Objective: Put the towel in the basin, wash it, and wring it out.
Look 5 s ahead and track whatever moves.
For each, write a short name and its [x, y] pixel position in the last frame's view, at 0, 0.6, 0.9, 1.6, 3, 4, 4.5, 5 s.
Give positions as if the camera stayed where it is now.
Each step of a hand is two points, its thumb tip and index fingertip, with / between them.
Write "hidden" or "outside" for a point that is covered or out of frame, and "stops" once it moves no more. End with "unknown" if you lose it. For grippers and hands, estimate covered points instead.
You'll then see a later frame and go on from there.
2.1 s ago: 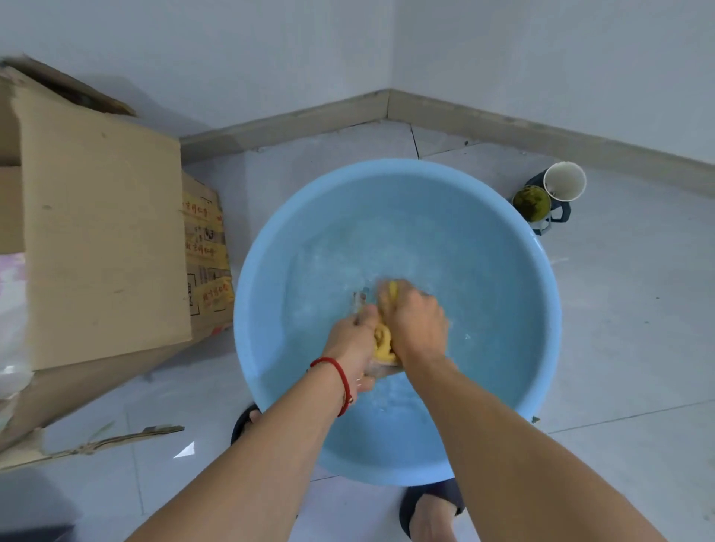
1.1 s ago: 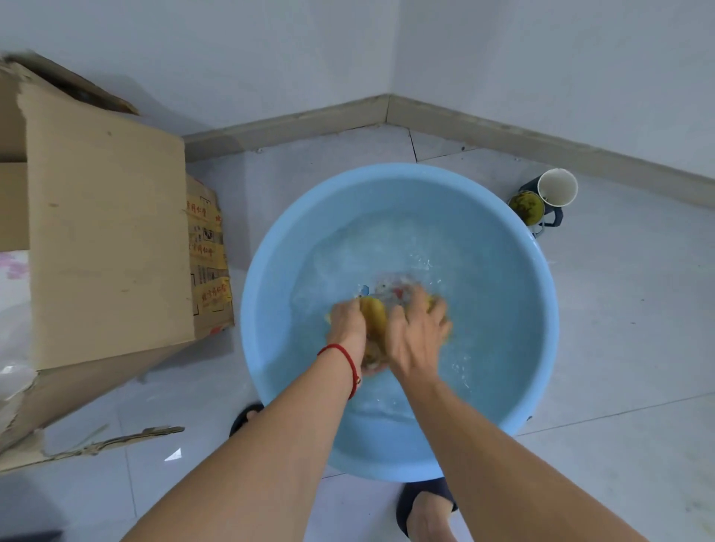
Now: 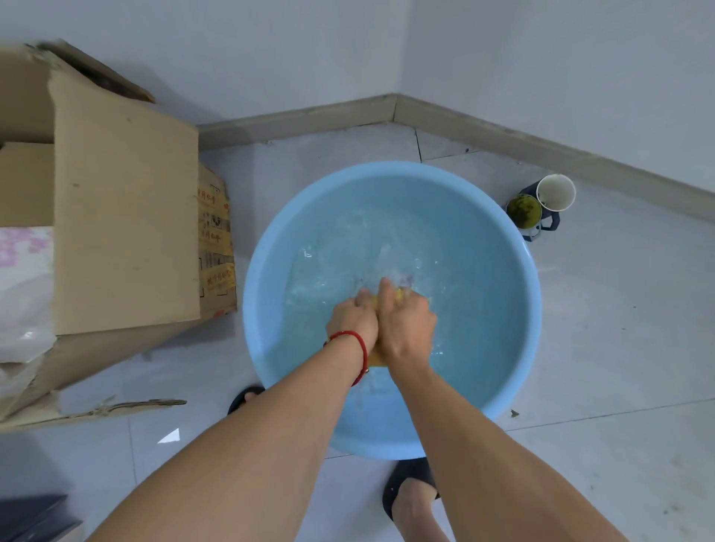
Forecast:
yellow towel: [379, 330] [427, 331] [383, 317] [469, 368] [405, 330] [550, 434] [440, 309] [423, 337]
left hand: [362, 286]/[371, 304] [432, 292]/[442, 313] [335, 312]/[365, 267] [446, 292]/[478, 281] [362, 285]/[377, 283] [465, 302]/[519, 280] [384, 304]/[383, 308] [396, 439]/[384, 398]
right hand: [388, 279]/[385, 303] [386, 375]/[419, 281] [413, 360]/[433, 318] [516, 256]/[331, 325] [396, 401]/[402, 385] [633, 340]/[313, 421] [474, 335]/[455, 336] [475, 326]/[478, 305]

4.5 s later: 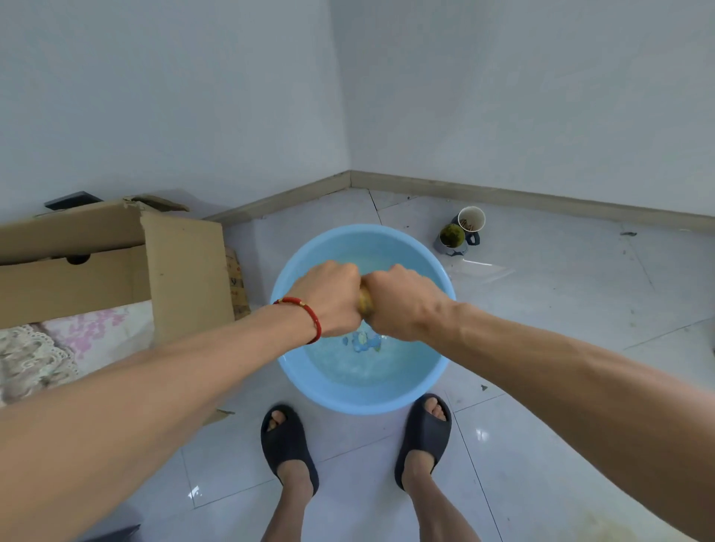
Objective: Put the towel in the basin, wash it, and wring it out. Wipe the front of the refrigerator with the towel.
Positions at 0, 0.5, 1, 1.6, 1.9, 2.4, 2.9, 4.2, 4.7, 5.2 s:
yellow towel: [364, 301] [352, 309] [331, 332] hidden hidden hidden hidden hidden hidden hidden
left hand: [342, 304]/[340, 304] [349, 350]/[336, 325] [339, 388]/[307, 324] unknown
right hand: [380, 308]/[370, 309] [378, 304]/[372, 294] [329, 433]/[371, 356] unknown

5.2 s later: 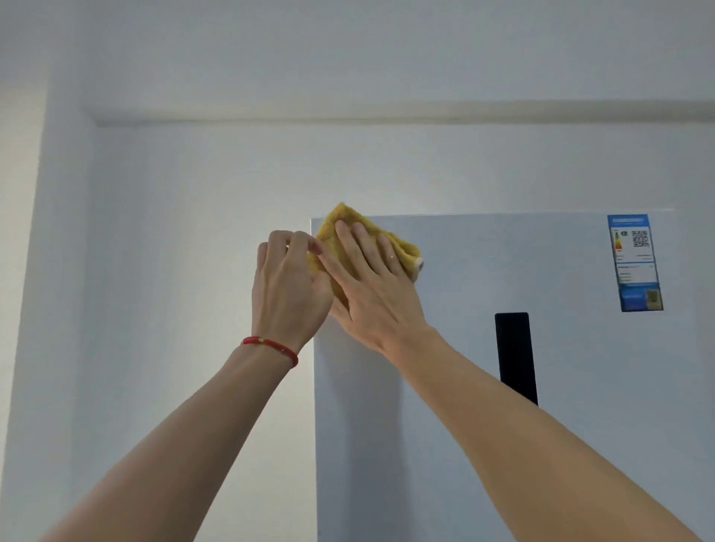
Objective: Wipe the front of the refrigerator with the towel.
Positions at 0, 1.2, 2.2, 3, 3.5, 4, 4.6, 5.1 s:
yellow towel: [363, 246] [527, 256] [543, 271] [394, 302] [419, 295] [521, 328] [620, 340] [548, 395]
left hand: [305, 276]/[317, 253] [412, 246]/[420, 217] [501, 289]/[506, 268] [349, 391]/[353, 345] [320, 386]/[320, 338] [359, 396]/[366, 342] [483, 400]/[500, 353] [453, 434]/[462, 402]
right hand: [330, 289]/[324, 241] [499, 262]/[536, 223] [497, 302]/[515, 251] [363, 329]/[383, 277] [373, 313]/[400, 265] [479, 342]/[509, 292] [583, 350]/[608, 303] [507, 410]/[532, 360]

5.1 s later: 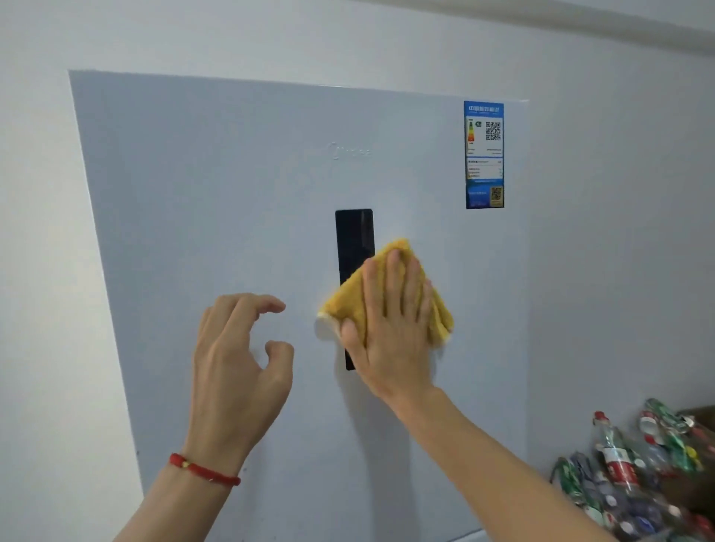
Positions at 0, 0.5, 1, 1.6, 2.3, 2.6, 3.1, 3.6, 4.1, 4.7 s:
yellow towel: [385, 296] [291, 307] [321, 347] [260, 428] [329, 456] [219, 506] outside outside [291, 504] [447, 512]
left hand: [269, 343]/[281, 309] [129, 420]/[103, 350] [70, 450]/[73, 391] [60, 484]/[77, 434] [104, 524]/[117, 459] outside/[97, 492] outside outside outside/[245, 514] [308, 524]/[335, 489]
right hand: [346, 314]/[373, 262] [252, 318]/[286, 266] [291, 361]/[324, 310] [236, 459]/[225, 405] [296, 466]/[333, 413] [179, 526]/[209, 470] [292, 540]/[344, 513] outside [243, 533]/[272, 478] [434, 489]/[473, 484]

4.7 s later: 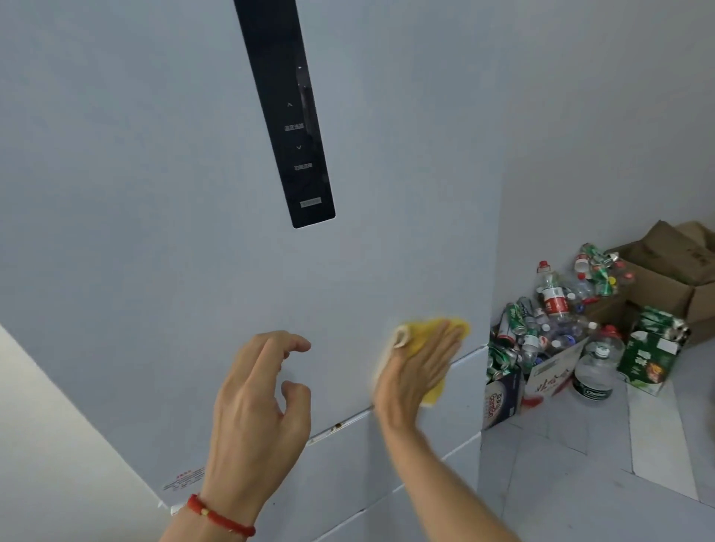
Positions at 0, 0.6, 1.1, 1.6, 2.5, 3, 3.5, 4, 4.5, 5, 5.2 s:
yellow towel: [425, 352] [473, 281] [435, 202] [369, 240] [484, 158] [370, 299] [429, 348] [310, 422] [255, 488] outside outside
middle refrigerator door: [352, 469] [352, 469] [352, 469] [352, 469] [352, 469] [352, 469] [352, 469] [352, 469] [352, 469] [351, 449] [345, 449]
left hand: [284, 384]/[308, 347] [349, 342]/[370, 309] [308, 260]/[322, 207] [298, 256]/[318, 231] [295, 261]/[306, 213] [231, 330]/[243, 284] [211, 432]/[237, 399] outside/[123, 500] [168, 535]/[160, 498] [194, 505]/[173, 489] [195, 510]/[164, 494]
right hand: [412, 335]/[448, 325] [473, 265]/[510, 250] [407, 234]/[408, 172] [345, 284]/[317, 236] [479, 144]/[517, 109] [356, 280]/[408, 261] [432, 338]/[465, 343] [298, 422]/[342, 392] [255, 480]/[281, 431] [338, 502]/[317, 511] [357, 495]/[350, 508]

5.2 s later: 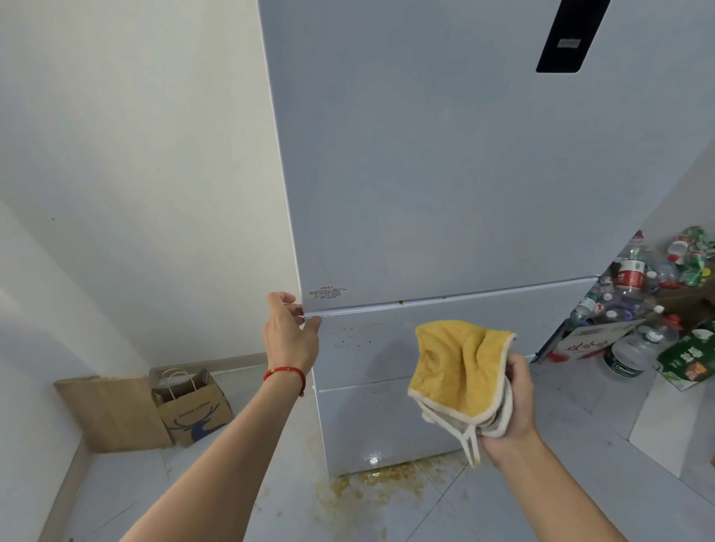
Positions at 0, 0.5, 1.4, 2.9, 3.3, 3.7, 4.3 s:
yellow towel: [461, 378] [375, 326] [513, 313] [340, 325] [347, 326] [327, 327] [331, 344]
middle refrigerator door: [447, 315] [452, 348] [462, 366] [442, 333] stops
left hand: [315, 320]/[294, 302] [323, 347]/[300, 334] [330, 367]/[315, 363] [286, 376]/[276, 347] [274, 372]/[269, 347] [296, 369]/[289, 347] [277, 368]/[274, 345]
right hand: [486, 340]/[464, 351] [370, 349]/[366, 316] [508, 319]/[516, 291] [347, 342]/[348, 311] [355, 341]/[345, 311] [334, 331]/[323, 313] [353, 355]/[344, 326]

